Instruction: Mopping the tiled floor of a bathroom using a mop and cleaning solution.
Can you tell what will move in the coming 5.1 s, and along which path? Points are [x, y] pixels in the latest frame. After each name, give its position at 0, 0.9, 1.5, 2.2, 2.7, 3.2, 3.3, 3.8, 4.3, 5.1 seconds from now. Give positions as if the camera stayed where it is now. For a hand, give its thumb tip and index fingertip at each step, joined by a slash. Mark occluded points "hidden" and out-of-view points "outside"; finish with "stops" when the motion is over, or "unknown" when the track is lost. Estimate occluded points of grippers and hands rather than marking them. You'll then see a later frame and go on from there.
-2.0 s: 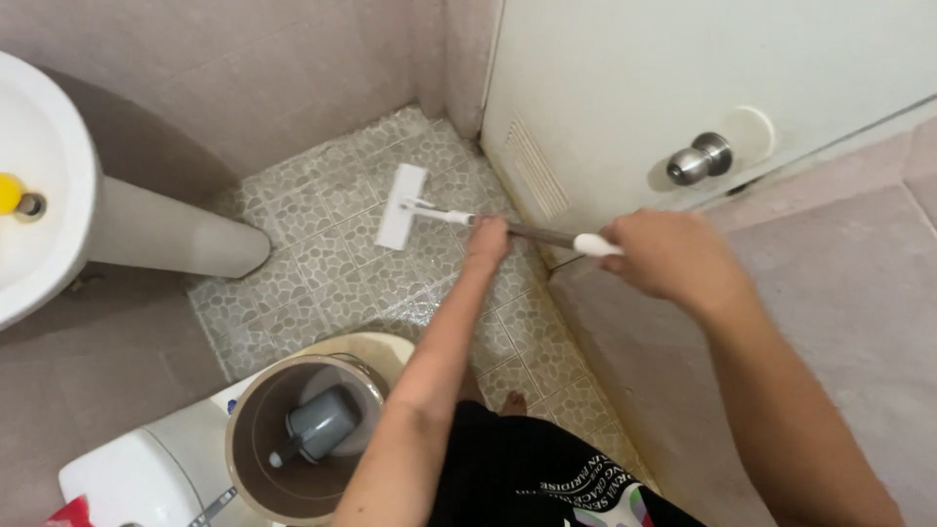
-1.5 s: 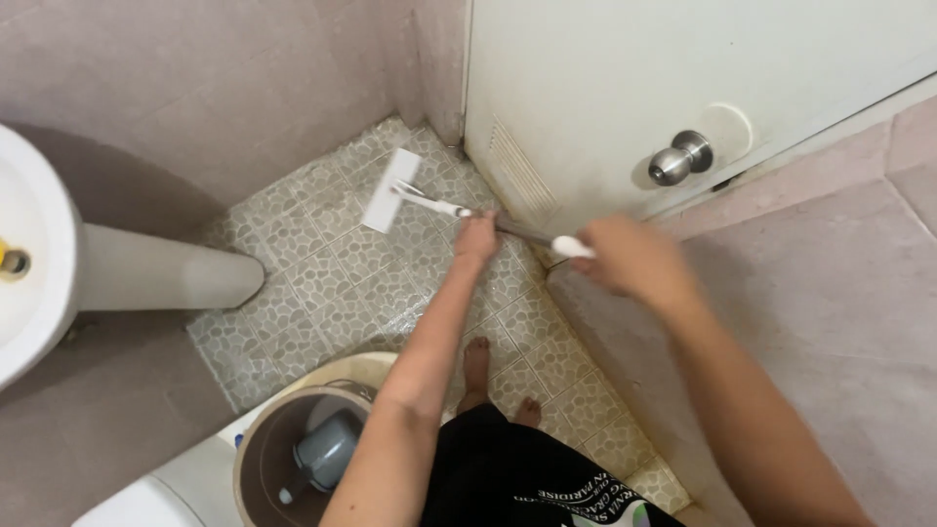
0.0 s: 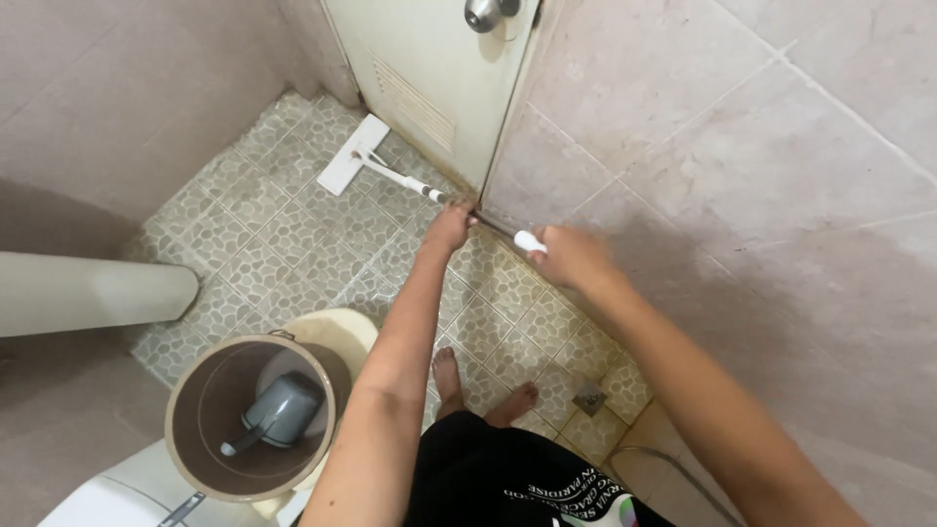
white flat mop with metal handle: [432, 193] [488, 230] [444, 211] [470, 229] [362, 229] [429, 238] [438, 241] [364, 196] [297, 144] [102, 113]
left hand: [476, 220]/[475, 206] [559, 247]/[559, 238] [493, 240]/[492, 220] [527, 234]/[536, 224] [424, 262]/[423, 237] [519, 237]/[529, 225] [528, 236]/[540, 226] [428, 217]/[433, 200] [319, 156]/[316, 141] [145, 125]/[120, 103]
right hand: [534, 259]/[534, 244] [656, 286]/[649, 268] [557, 286]/[550, 268] [633, 254]/[630, 233] [460, 284]/[461, 268] [588, 245]/[592, 229] [602, 242]/[608, 225] [471, 238]/[481, 227] [277, 134]/[283, 112] outside

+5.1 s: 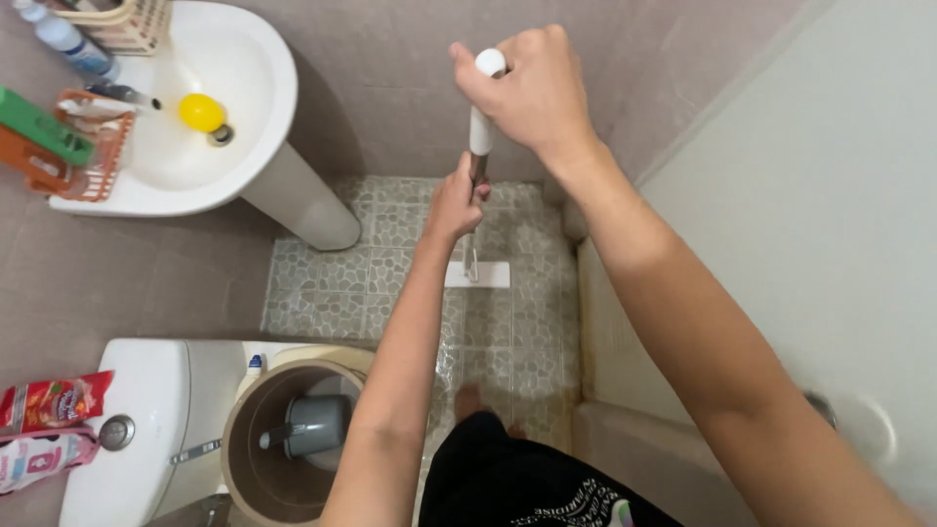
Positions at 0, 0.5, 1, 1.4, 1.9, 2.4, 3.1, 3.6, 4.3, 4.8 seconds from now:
white flat mop with metal handle: [476, 195] [454, 179] [414, 185] [365, 197] [308, 208] [189, 253] [271, 475] outside outside outside
left hand: [476, 190]/[477, 168] [463, 141]/[465, 113] [418, 143]/[410, 120] [356, 161]/[346, 149] [288, 183]/[271, 170] [244, 277]/[220, 273] [223, 441]/[220, 449] outside outside outside
right hand: [455, 57]/[488, 90] outside outside outside/[279, 4] [82, 23]/[141, 42] outside/[23, 189] [66, 464]/[47, 453] [286, 505]/[283, 506] outside outside

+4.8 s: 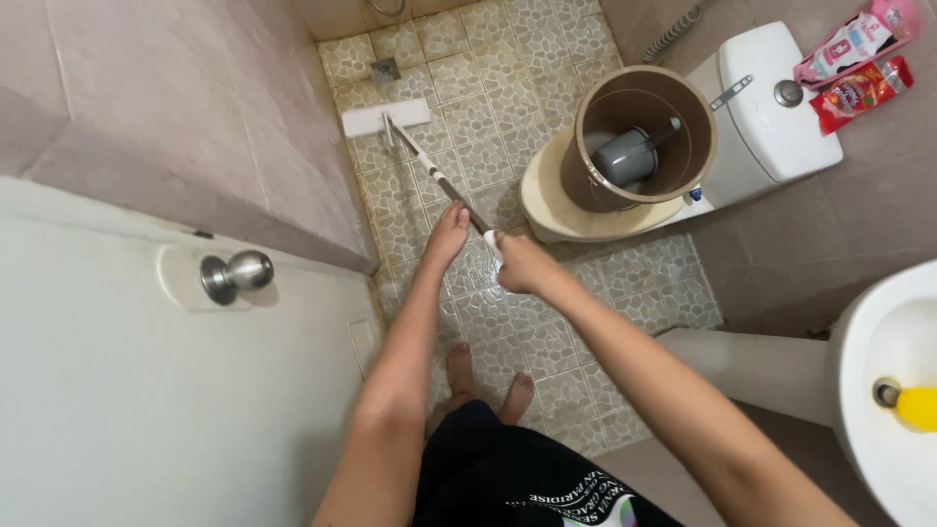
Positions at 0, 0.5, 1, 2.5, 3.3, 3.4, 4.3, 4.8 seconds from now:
white flat mop with metal handle: [436, 174] [437, 172] [435, 151] [436, 192] [444, 201] [454, 198] [467, 183] [468, 186]
left hand: [465, 210]/[460, 201] [457, 188]/[454, 181] [459, 182]/[458, 178] [465, 200]/[465, 199] [466, 212]/[470, 209] [476, 219]/[480, 205] [523, 183]/[524, 176] [518, 184]/[516, 180]
right hand: [507, 267]/[493, 245] [537, 272]/[523, 256] [497, 243]/[490, 229] [549, 293]/[519, 257] [558, 274]/[527, 253] [593, 247]/[558, 230] [661, 119]/[604, 130] [661, 120]/[605, 129]

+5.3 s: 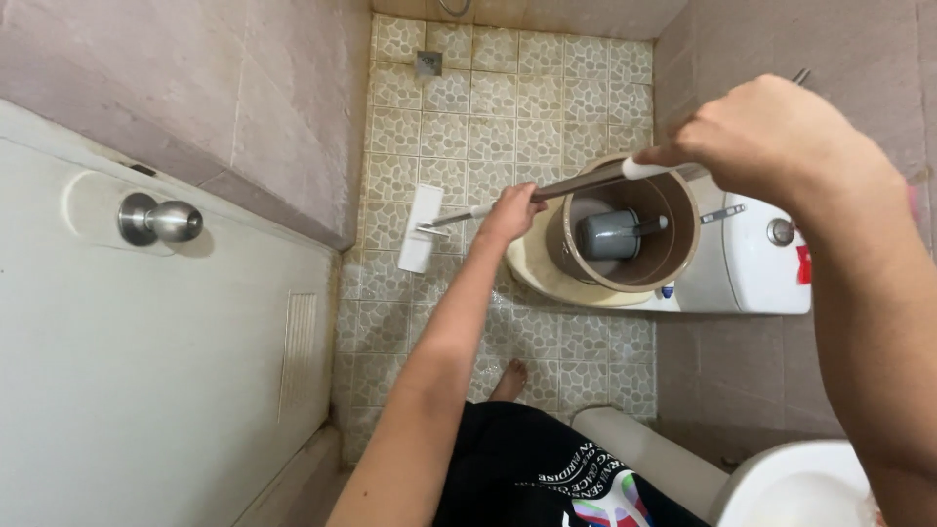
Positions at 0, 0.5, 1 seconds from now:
white flat mop with metal handle: [480, 211] [438, 209] [494, 202]
left hand: [537, 204]/[538, 201] [489, 205]/[490, 192] [539, 205]/[543, 200]
right hand: [714, 138]/[641, 156] [642, 170]/[567, 175] [654, 191]/[618, 188]

